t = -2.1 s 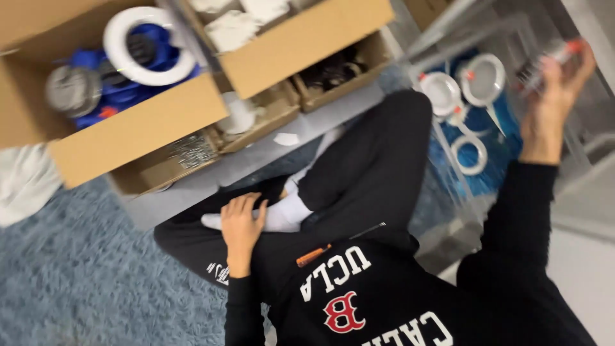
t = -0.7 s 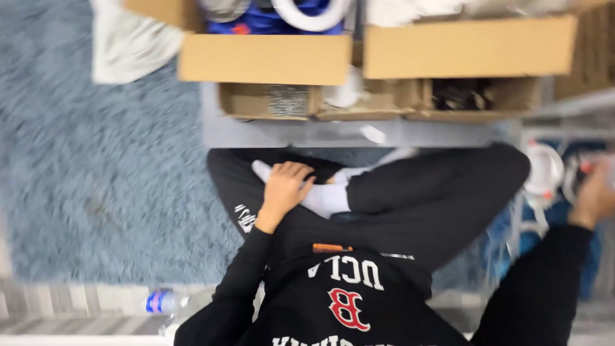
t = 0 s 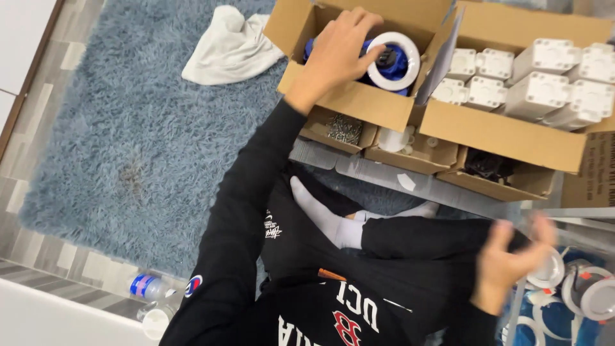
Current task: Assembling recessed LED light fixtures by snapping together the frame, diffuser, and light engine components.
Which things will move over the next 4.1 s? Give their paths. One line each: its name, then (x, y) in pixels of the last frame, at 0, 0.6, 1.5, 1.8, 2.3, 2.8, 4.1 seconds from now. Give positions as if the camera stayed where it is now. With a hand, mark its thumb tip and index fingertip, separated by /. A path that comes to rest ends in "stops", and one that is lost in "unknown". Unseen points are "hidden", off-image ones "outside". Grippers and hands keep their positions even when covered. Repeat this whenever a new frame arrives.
white plastic ring frame: (392, 61) (395, 51) (348, 203) (348, 189) (354, 180) (357, 178) (358, 177)
translucent white diffuser disc: (394, 138) (394, 138) (394, 138) (393, 139) (392, 141) (390, 144) (361, 180)
left hand: (382, 45)/(380, 22) (388, 29)/(389, 19) (334, 210)/(333, 215) (338, 201)/(338, 206) (341, 194)/(342, 196) (344, 195)/(343, 194) (348, 199)/(348, 196)
right hand: (508, 223)/(539, 218) (376, 159)/(393, 143) (368, 158)/(384, 151) (382, 156)/(389, 139) (377, 161)/(385, 143) (364, 153)/(387, 143) (363, 198)/(374, 175)

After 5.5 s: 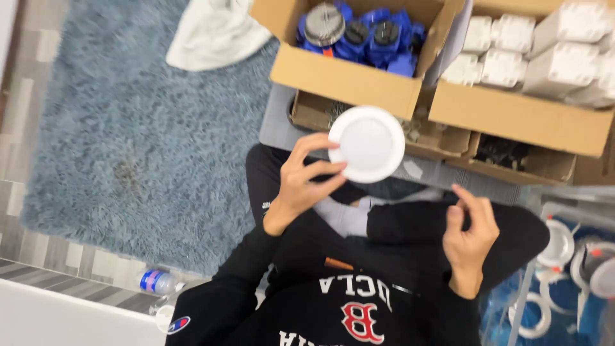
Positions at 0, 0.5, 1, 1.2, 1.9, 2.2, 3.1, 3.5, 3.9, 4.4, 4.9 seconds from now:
white plastic ring frame: (366, 144) (380, 106) (383, 101) (383, 101) (383, 101) (383, 101) (384, 99) (384, 101) (383, 103) (392, 103) (409, 105)
translucent white diffuser disc: (366, 144) (378, 104) (383, 104) (383, 104) (383, 104) hidden hidden hidden hidden hidden hidden
gray finned LED light engine: (324, 24) (324, 24) (324, 24) (331, 22) (365, 91) (391, 110) (389, 95) (386, 101) (384, 103) (388, 105) (401, 109)
left hand: (348, 169)/(343, 168) (362, 135)/(359, 126) (342, 32)/outside (348, 46)/outside (400, 127)/(388, 59) (418, 143)/(406, 81) (379, 103)/(383, 73) (378, 110)/(380, 80) (376, 114)/(379, 87) (387, 136)/(406, 86) (405, 147)/(422, 88)
right hand: (455, 204)/(455, 186) (507, 220)/(514, 217) (498, 215)/(500, 216) (498, 217)/(500, 216) (415, 188)/(440, 162) (402, 143)/(430, 130) (399, 113)/(412, 85) (396, 119)/(406, 90) (392, 127)/(406, 97) (388, 129)/(409, 98) (395, 143)/(434, 89)

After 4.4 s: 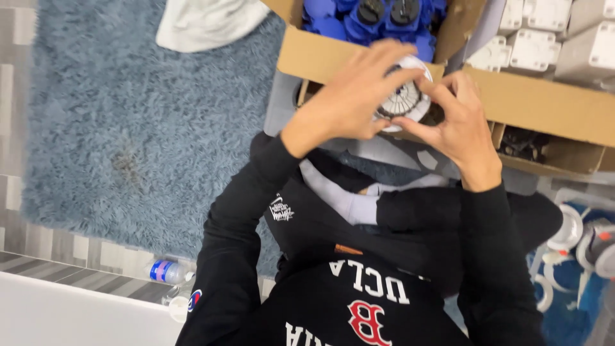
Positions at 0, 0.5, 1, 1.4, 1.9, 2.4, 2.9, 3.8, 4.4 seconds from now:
white plastic ring frame: (404, 93) (426, 101) (418, 187) (409, 201) (417, 227) (419, 215) (426, 226) outside outside
gray finned LED light engine: (399, 95) (415, 103) (397, 185) (391, 203) (401, 225) (404, 213) (409, 225) outside (612, 254)
left hand: (396, 127)/(418, 73) (418, 143)/(439, 79) (400, 223)/(419, 160) (395, 240)/(410, 180) (402, 240)/(413, 205) (410, 230)/(415, 196) (419, 248)/(427, 210) (362, 200)/(361, 187) (358, 204)/(358, 198)
right hand: (397, 120)/(421, 86) (407, 138)/(453, 81) (387, 234)/(441, 137) (383, 250)/(429, 159) (406, 267)/(440, 188) (419, 228)/(431, 171) (430, 244)/(425, 189) outside (547, 214)/(591, 215)

